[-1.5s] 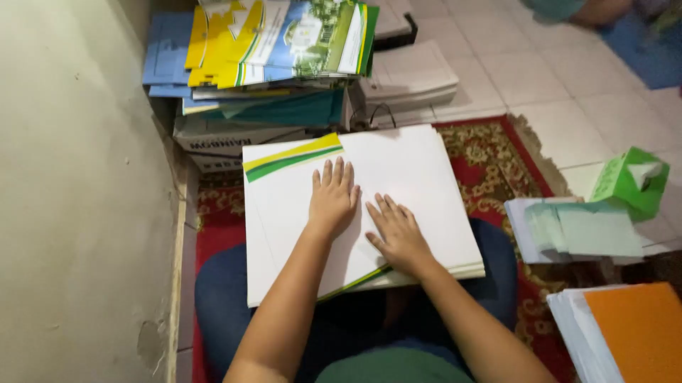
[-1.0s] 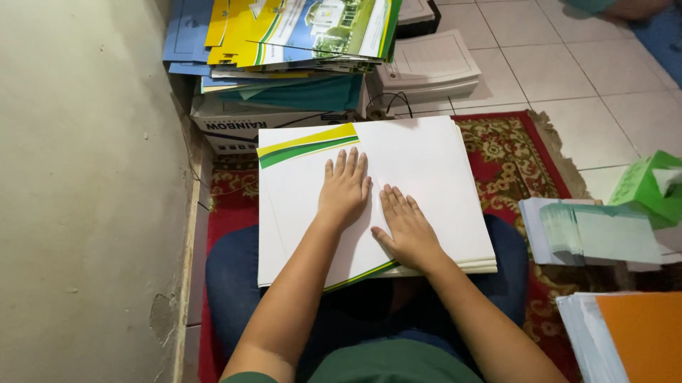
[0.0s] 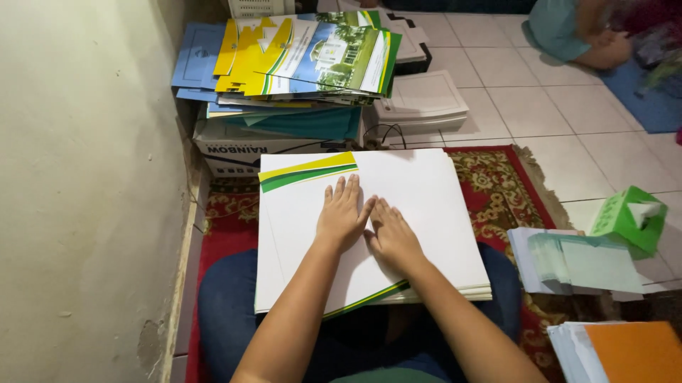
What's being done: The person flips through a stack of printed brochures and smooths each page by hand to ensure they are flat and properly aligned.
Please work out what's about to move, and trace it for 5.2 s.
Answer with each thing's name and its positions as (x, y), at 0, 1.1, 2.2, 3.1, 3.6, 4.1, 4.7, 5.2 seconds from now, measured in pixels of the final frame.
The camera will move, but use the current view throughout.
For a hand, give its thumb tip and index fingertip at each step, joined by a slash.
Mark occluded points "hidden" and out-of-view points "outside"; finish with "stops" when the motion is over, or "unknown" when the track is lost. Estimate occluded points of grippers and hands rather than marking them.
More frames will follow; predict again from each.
left hand: (377, 199)/(357, 180) (369, 196)/(357, 182) (366, 193)/(351, 179) (365, 189)/(348, 174) (362, 193)/(349, 178) (354, 201)/(352, 175) (357, 199)/(353, 176) (374, 190)/(354, 169)
right hand: (364, 232)/(369, 204) (367, 219)/(368, 193) (364, 207)/(359, 180) (349, 175)/(346, 153) (366, 220)/(366, 194) (363, 209)/(362, 184) (357, 191)/(357, 168) (373, 242)/(378, 215)

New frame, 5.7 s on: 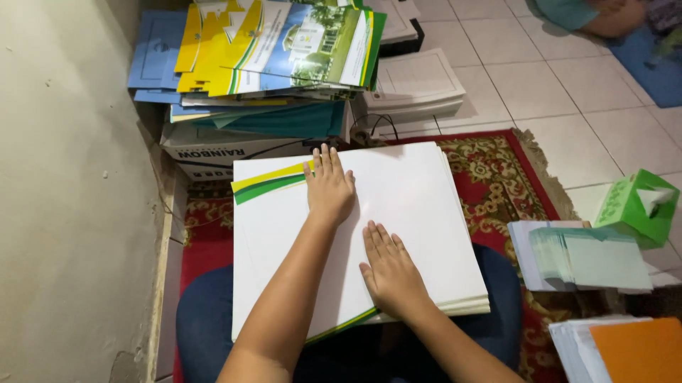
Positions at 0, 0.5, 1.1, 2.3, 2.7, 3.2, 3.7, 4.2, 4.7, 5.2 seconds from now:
printed brochure with yellow and green stripes: (300, 251) (301, 254) (306, 248) (310, 241) (311, 246) (303, 246) (302, 248) (305, 237) (309, 243) (305, 246)
left hand: (349, 171)/(332, 151) (341, 200)/(323, 177) (336, 196)/(318, 174) (349, 191)/(336, 170) (343, 187)/(326, 170) (360, 216)/(359, 188) (354, 171)/(344, 149) (336, 196)/(325, 166) (331, 190)/(315, 166) (332, 193)/(323, 178)
right hand: (363, 264)/(368, 227) (358, 264)/(360, 231) (347, 220)/(344, 193) (359, 221)/(354, 192) (330, 170)/(327, 146) (358, 255)/(359, 223) (364, 267)/(368, 235) (355, 244)/(358, 212) (333, 188)/(332, 162) (364, 262)/(382, 235)

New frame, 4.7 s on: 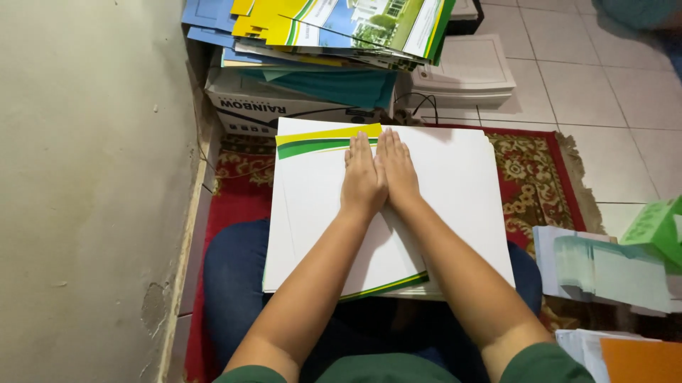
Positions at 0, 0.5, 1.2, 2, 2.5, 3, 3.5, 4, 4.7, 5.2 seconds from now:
printed brochure with yellow and green stripes: (343, 211) (341, 214) (571, 11) (350, 7) stops
printed brochure with yellow and green stripes: (418, 204) (418, 204) (418, 204) (418, 204) (418, 204) (418, 204) (385, 206) (387, 208) (412, 200) (410, 198)
left hand: (378, 161)/(365, 135) (380, 164)/(372, 147) (362, 151)/(352, 130) (369, 159)/(363, 126) (400, 207)/(392, 181) (395, 206)/(393, 181) (392, 205)/(392, 181) (390, 206)/(390, 183) (377, 175)/(390, 175) (389, 188)/(394, 187)
right hand: (378, 160)/(381, 134) (400, 237)/(420, 214) (594, 20)/(585, 32) (375, 144)/(374, 120) (465, 230)/(481, 208) (480, 234)/(499, 227) (492, 230)/(504, 224) (495, 233)/(507, 217) (394, 267)/(394, 223) (387, 268)/(387, 221)

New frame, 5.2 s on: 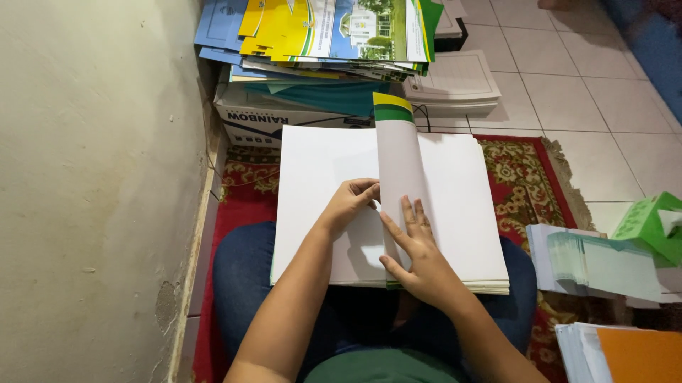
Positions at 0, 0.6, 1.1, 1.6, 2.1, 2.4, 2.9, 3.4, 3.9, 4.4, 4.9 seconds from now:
printed brochure with yellow and green stripes: (403, 195) (397, 194) (401, 192) (407, 192) (335, 201) (336, 206) (345, 214) stops
left hand: (383, 185)/(388, 185) (374, 182)/(384, 185) (375, 178)/(385, 181) (369, 180)/(374, 184) (278, 185)/(278, 181) (292, 212)/(280, 205) (300, 228)/(291, 224) (391, 170)/(384, 151) (382, 167)/(379, 147) (376, 173)/(378, 149) (374, 170)/(372, 145)
right hand: (383, 259)/(382, 215) (372, 261)/(383, 207) (373, 258)/(384, 204) (462, 233)/(486, 176) (435, 234)/(430, 209) (407, 225)/(409, 203) (399, 234)/(399, 203) (393, 239)/(392, 208) (391, 233)/(392, 204) (382, 202)/(384, 174) (378, 175)/(378, 147)

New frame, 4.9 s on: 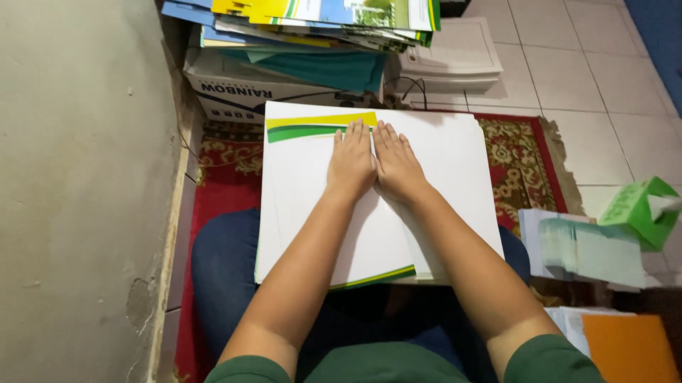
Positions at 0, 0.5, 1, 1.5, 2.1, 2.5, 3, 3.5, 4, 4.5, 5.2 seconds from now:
left hand: (369, 154)/(367, 126) (368, 153)/(367, 129) (375, 146)/(367, 130) (374, 143)/(365, 128) (367, 144)/(364, 129) (360, 144)/(355, 121) (365, 152)/(363, 127) (382, 152)/(373, 125) (386, 137)/(371, 112) (382, 156)/(371, 135) (366, 144)/(353, 124)
right hand: (372, 159)/(373, 128) (378, 183)/(380, 152) (369, 165)/(374, 126) (367, 167)/(372, 130) (373, 191)/(378, 163) (358, 126)/(365, 102) (377, 188)/(383, 158) (388, 237)/(395, 202) (389, 235)/(395, 199) (379, 218)/(385, 187) (360, 138)/(367, 112)

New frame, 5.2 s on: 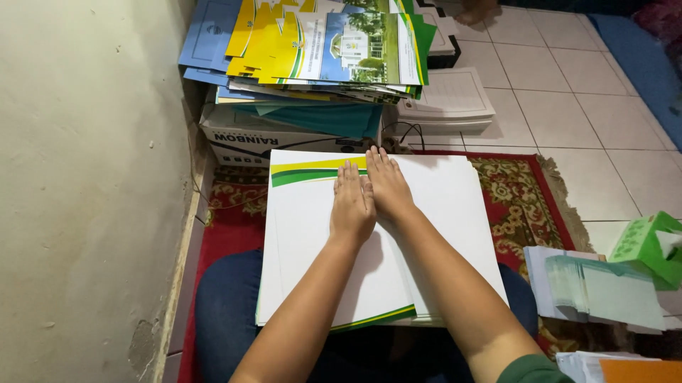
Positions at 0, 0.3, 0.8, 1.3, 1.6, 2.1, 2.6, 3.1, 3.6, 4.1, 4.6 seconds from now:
left hand: (367, 184)/(355, 165) (367, 184)/(356, 167) (389, 211)/(385, 186) (383, 176)/(373, 154) (381, 187)/(370, 164) (368, 199)/(358, 174) (365, 195)/(355, 173) (369, 197)/(355, 172) (386, 190)/(378, 165) (382, 186)/(370, 161) (375, 210)/(368, 186)
right hand: (363, 177)/(368, 152) (374, 212)/(376, 182) (383, 266)/(387, 234) (386, 265)/(391, 230) (387, 266)/(391, 232) (378, 236)/(380, 207) (364, 177)/(369, 152) (378, 231)/(379, 201) (390, 279)/(395, 243) (388, 277)/(392, 241) (380, 267)/(384, 234)

